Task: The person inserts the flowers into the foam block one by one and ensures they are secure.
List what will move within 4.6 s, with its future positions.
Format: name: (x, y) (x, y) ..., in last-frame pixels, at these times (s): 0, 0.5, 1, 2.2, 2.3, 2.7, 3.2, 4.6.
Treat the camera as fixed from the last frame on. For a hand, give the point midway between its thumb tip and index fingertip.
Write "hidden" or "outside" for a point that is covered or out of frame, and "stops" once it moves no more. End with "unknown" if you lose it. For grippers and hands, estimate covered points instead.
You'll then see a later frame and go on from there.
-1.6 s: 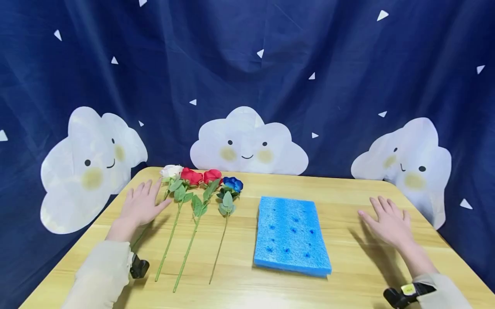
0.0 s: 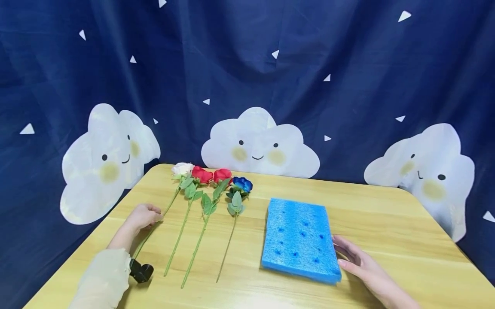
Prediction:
white rose: (172, 200) (173, 200) (173, 201) (174, 191) (176, 188) (188, 177) (209, 165) (279, 135)
left hand: (158, 216) (158, 221) (158, 220) (166, 207) (168, 203) (181, 193) (201, 187) (274, 169)

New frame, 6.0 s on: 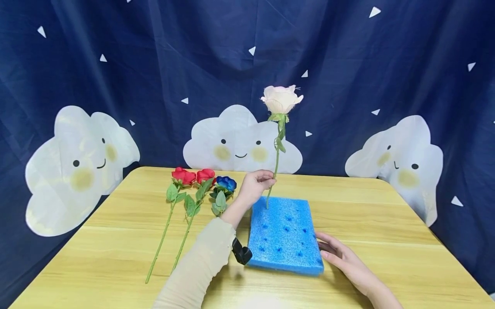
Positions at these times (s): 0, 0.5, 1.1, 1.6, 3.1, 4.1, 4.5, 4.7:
left hand: (274, 180) (274, 184) (273, 187) (272, 188) (272, 187) (246, 183) (217, 184) (200, 191)

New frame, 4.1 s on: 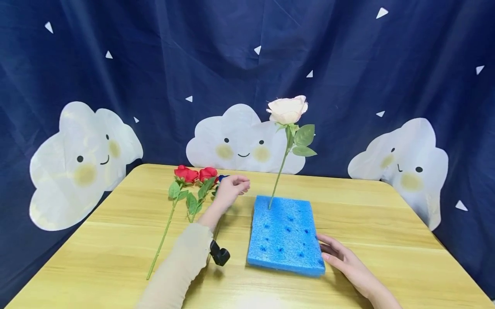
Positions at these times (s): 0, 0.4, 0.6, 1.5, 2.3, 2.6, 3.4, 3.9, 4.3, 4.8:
red rose: (173, 210) (173, 210) (173, 210) (173, 210) (173, 213) (175, 210) (174, 208) (172, 197) (172, 191) (182, 178)
left hand: (248, 182) (220, 183) (203, 189) (165, 212) (167, 221) (166, 219) (168, 217) (169, 206) (170, 201) (180, 192)

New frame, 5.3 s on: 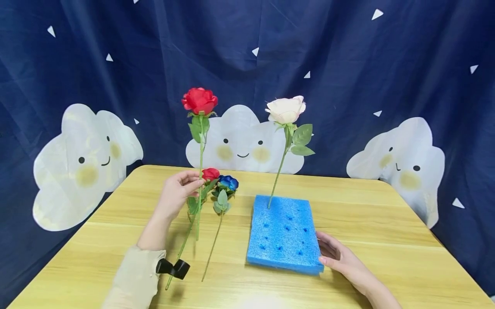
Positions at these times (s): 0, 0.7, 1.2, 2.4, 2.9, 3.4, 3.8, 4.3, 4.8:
red rose: (201, 161) (247, 142) (287, 148) (321, 155) (318, 155) (319, 159) (318, 161) stops
left hand: (201, 179) (242, 171) (278, 178) (314, 180) (313, 176) (312, 181) (310, 184) (308, 189) (308, 188)

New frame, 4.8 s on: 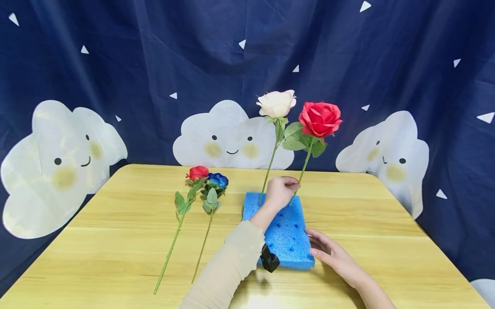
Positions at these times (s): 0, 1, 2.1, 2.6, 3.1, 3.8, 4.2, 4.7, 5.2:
left hand: (299, 185) (298, 186) (249, 187) (221, 199) (194, 208) (178, 218) (176, 223) (178, 229) (178, 231)

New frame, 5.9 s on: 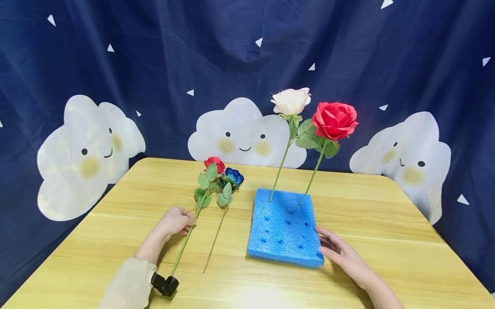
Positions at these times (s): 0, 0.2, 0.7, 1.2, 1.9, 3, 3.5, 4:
red rose: (198, 212) (197, 210) (201, 199) (204, 195) (210, 181) (249, 152) (270, 152) (278, 161)
left hand: (193, 223) (194, 220) (196, 211) (200, 205) (209, 196) (247, 180) (268, 181) (274, 189)

